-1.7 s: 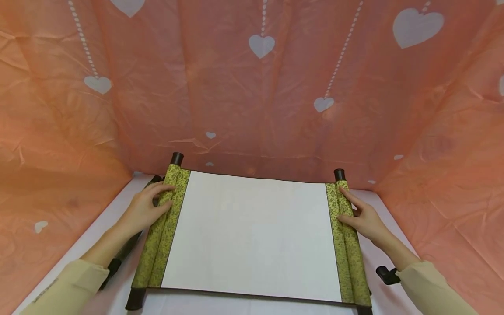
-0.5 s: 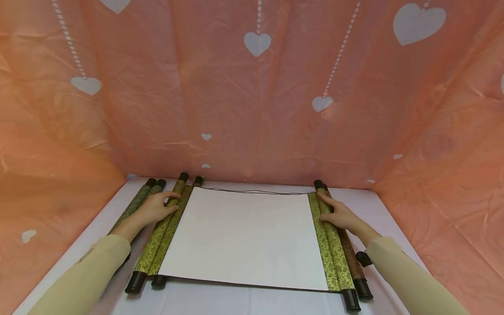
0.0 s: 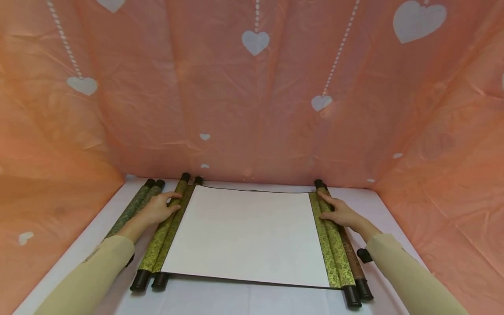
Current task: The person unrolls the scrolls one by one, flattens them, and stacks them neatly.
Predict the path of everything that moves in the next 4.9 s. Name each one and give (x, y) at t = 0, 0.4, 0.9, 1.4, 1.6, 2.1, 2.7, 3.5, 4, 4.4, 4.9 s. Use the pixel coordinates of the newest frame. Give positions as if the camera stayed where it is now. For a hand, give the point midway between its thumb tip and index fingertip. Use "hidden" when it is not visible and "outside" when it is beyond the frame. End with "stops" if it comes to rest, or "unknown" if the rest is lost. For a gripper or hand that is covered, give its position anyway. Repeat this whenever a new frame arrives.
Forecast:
scroll with dark green patterned borders: (128, 224) (128, 224) (128, 224) (128, 224) (128, 224) (128, 224) (128, 224) (128, 224) (83, 253) (80, 250) (89, 252)
left hand: (178, 201) (179, 202) (178, 206) (172, 217) (171, 219) (165, 218) (114, 220) (104, 239) (107, 238) (109, 233) (119, 231)
right hand: (315, 204) (316, 205) (318, 209) (318, 217) (312, 214) (260, 206) (177, 222) (113, 254) (106, 257) (112, 246) (129, 241)

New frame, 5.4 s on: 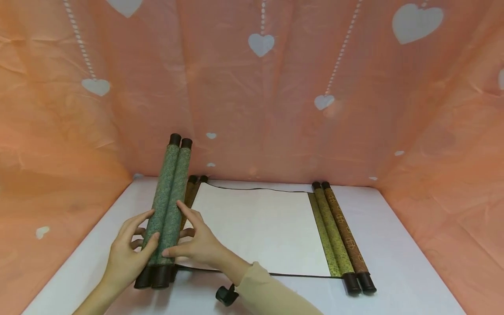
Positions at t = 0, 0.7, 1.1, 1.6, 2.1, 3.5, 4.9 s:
scroll with dark green patterned borders: (168, 207) (232, 198) (262, 205) (263, 216) (261, 219) stops
left hand: (153, 223) (219, 224) (249, 219) (255, 205) (253, 206) (254, 211) (241, 204)
right hand: (167, 224) (231, 222) (261, 226) (265, 225) (263, 222) (271, 218) (286, 213)

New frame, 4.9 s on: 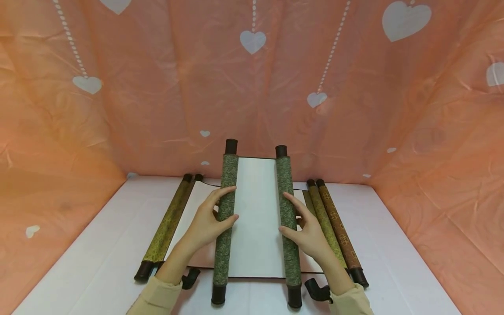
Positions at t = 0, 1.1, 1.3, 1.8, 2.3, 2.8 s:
left hand: (234, 202) (225, 202) (221, 200) (213, 201) (212, 201) unknown
right hand: (279, 210) (290, 208) (294, 207) (301, 208) (302, 206) unknown

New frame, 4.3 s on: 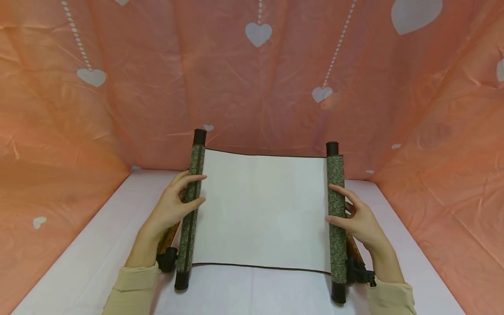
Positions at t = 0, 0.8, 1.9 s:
left hand: (201, 189) (190, 190) unknown
right hand: (325, 202) (337, 203) unknown

